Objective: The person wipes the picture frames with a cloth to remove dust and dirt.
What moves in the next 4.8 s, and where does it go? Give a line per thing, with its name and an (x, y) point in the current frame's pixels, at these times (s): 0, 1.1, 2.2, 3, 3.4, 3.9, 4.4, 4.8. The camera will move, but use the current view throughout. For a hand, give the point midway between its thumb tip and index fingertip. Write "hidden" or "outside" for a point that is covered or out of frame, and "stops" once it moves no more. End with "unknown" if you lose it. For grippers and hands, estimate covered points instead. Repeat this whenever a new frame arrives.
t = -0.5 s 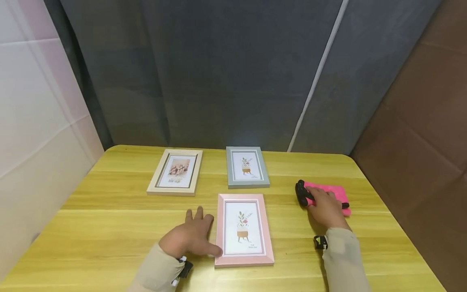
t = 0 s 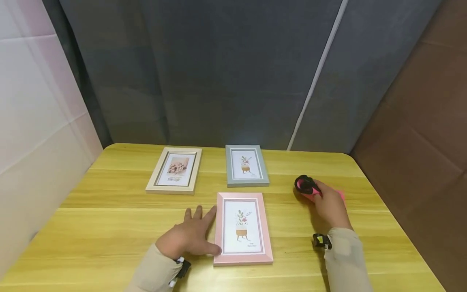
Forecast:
pink cloth with black trim: (318, 190) (264, 206) (264, 213) (264, 215) (267, 234) (263, 217) (263, 207) (265, 231)
right hand: (303, 185) (244, 212) (246, 218) (247, 221) (247, 243) (244, 221) (243, 213) (248, 239)

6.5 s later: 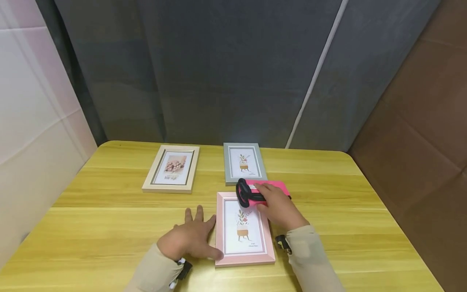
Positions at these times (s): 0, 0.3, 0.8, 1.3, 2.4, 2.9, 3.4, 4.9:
pink cloth with black trim: (262, 193) (262, 194) (249, 196) (271, 194) (248, 197) (266, 195) (253, 197) (245, 199)
right hand: (245, 193) (245, 194) (231, 198) (256, 194) (231, 202) (249, 197) (235, 199) (228, 198)

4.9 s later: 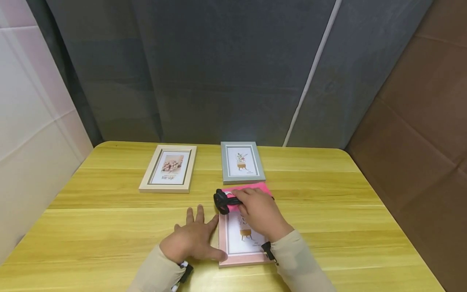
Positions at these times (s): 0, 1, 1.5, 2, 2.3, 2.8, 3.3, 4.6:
pink cloth with black trim: (243, 198) (238, 214) (239, 230) (237, 207) (237, 206) (238, 230) (237, 214) (237, 225)
right hand: (226, 197) (226, 223) (227, 239) (222, 210) (222, 210) (227, 237) (223, 218) (225, 227)

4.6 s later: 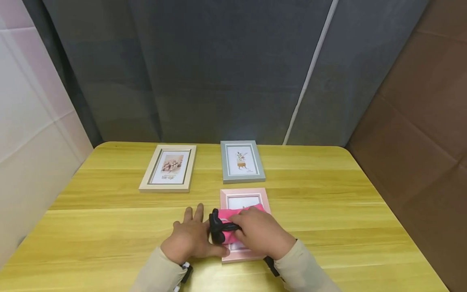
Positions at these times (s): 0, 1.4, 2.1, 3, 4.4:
pink cloth with black trim: (236, 224) (243, 211) (247, 220) (232, 232) (251, 222)
pink picture frame: (247, 224) (247, 224) (247, 224) (236, 215) (236, 215)
left hand: (211, 235) (213, 227) (212, 211) (201, 205) (201, 207)
right hand: (224, 227) (234, 212) (241, 218) (216, 236) (239, 233)

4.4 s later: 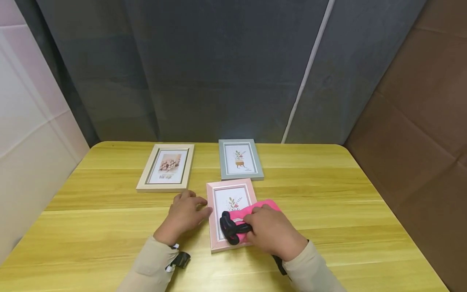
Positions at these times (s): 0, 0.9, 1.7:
pink cloth with black trim: (250, 221) (250, 222) (231, 234)
right hand: (238, 233) (239, 234) (222, 243)

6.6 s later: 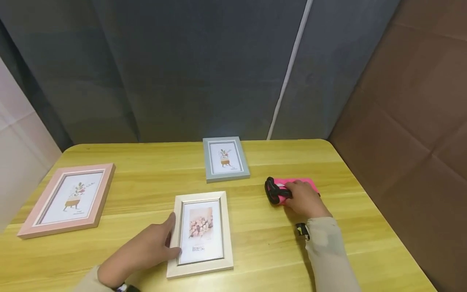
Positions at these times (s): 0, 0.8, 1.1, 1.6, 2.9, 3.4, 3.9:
pink cloth with black trim: (290, 191) (246, 189) (246, 195) (247, 195) (247, 197) (243, 195) (245, 224)
cream picture frame: (201, 232) (230, 225) (230, 225) (230, 226) (230, 225) (227, 219) (227, 219)
left hand: (168, 231) (199, 224) (198, 224) (195, 228) (195, 228) (193, 222) (192, 223)
right hand: (273, 194) (241, 188) (234, 196) (234, 197) (234, 201) (232, 201) (233, 234)

